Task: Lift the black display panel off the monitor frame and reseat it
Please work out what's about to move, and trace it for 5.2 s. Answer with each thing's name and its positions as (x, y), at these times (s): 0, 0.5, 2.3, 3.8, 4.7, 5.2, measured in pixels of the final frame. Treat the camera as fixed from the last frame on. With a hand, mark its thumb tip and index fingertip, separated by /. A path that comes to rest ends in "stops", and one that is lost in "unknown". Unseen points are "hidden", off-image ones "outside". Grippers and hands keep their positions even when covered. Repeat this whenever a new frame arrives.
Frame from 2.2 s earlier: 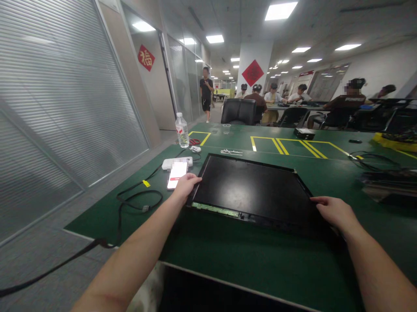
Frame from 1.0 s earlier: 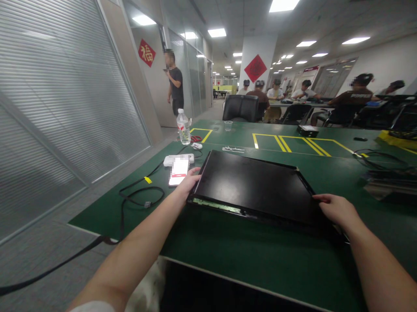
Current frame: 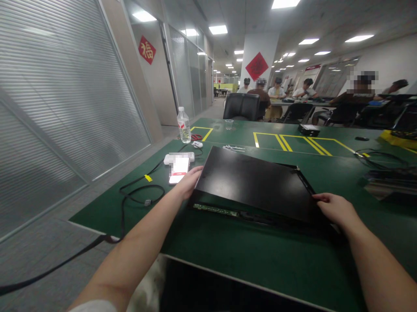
black display panel: (255, 180) (255, 179) (272, 175) (351, 179) (344, 179) (344, 178)
left hand: (208, 171)/(208, 167) (208, 166)/(211, 163) (201, 170)/(210, 159) (214, 186)/(216, 182) stops
right hand: (319, 202)/(310, 198) (315, 200)/(310, 199) (345, 185)/(344, 181) (364, 193)/(388, 197) (342, 191)/(363, 191) (342, 188)/(364, 191)

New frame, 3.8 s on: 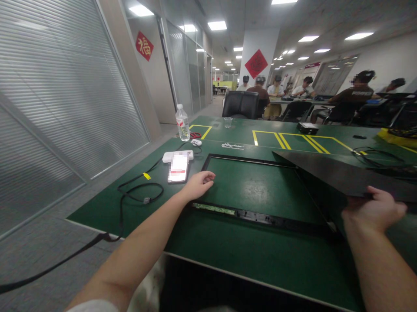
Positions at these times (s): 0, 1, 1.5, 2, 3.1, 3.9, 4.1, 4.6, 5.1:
black display panel: (349, 176) (342, 176) (342, 175) (309, 160) (256, 170) (247, 169) (246, 168) (253, 175) (251, 175)
left hand: (214, 184)/(215, 179) (213, 186)/(215, 181) (213, 185)/(215, 180) (213, 176)/(211, 171) (195, 164)/(200, 154) (198, 168)/(203, 154) (197, 168)/(203, 154) (202, 173)/(204, 163) (200, 175)/(199, 164)
right hand: (361, 189)/(385, 193) (340, 187)/(360, 188) (340, 185)/(361, 187) (342, 183)/(352, 179) (315, 187)/(309, 181) (318, 187)/(319, 182) (319, 186)/(321, 184) (319, 187)/(325, 187) (317, 187)/(324, 187)

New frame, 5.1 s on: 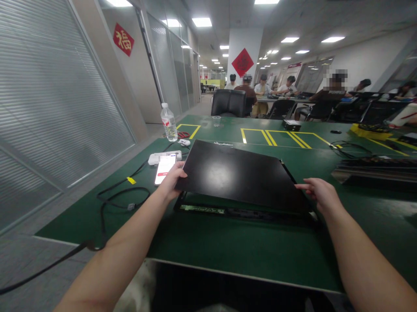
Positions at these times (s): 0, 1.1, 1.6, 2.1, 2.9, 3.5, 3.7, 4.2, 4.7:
black display panel: (240, 173) (240, 176) (241, 177) (242, 178) (242, 177) (243, 178) (243, 178) (243, 179) (242, 182)
left hand: (187, 176)/(186, 165) (193, 172)/(194, 160) (196, 172)/(195, 161) (198, 174)/(197, 162) (197, 170)/(194, 166) (198, 169)/(196, 165) (198, 170)/(195, 166) (197, 173)/(193, 167) (196, 180)/(193, 173)

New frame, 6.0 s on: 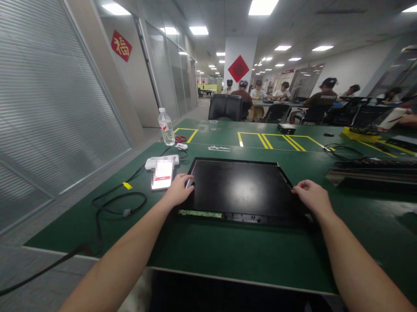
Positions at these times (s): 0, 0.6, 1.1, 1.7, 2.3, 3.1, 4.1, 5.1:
left hand: (191, 186)/(193, 178) (185, 186)/(182, 189) (183, 184)/(183, 191) (183, 185)/(180, 186) (193, 174)/(182, 177) (196, 178)/(189, 169) (194, 178)/(192, 174) (198, 180)/(195, 175)

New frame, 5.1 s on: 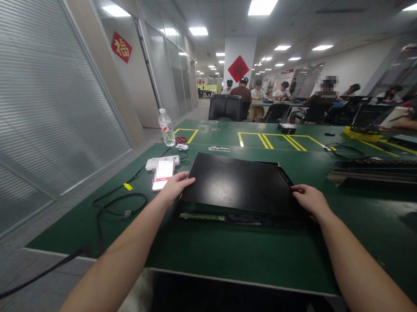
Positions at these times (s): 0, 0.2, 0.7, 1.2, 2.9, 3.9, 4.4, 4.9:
black display panel: (238, 183) (239, 181) (240, 177) (249, 171) hidden (324, 170) (325, 170) (297, 158)
left hand: (199, 181)/(195, 175) (199, 181)/(195, 173) (199, 176)/(193, 168) (194, 172)/(191, 164) (200, 192)/(202, 187) (201, 195)/(203, 190) (202, 194)/(203, 190) (198, 179)/(196, 174)
right hand: (294, 193)/(289, 189) (294, 193)/(289, 189) (294, 184)/(291, 185) unknown

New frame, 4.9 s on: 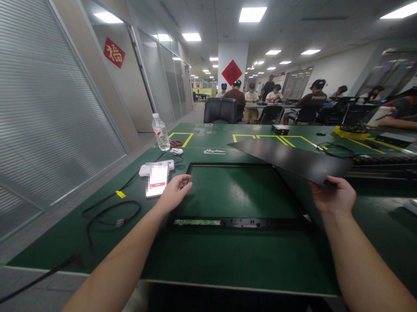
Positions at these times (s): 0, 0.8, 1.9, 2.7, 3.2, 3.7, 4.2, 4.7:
black display panel: (290, 159) (252, 172) (225, 181) (228, 181) (231, 185) stops
left hand: (193, 183)/(192, 179) (181, 168)/(192, 170) (174, 170)/(177, 164) (178, 172)/(178, 166) (186, 177)/(185, 171) (189, 178)/(187, 174) stops
right hand: (326, 178)/(334, 175) (326, 179)/(315, 166) (284, 186)/(280, 184) (289, 185)/(291, 183) (292, 186)/(294, 184) unknown

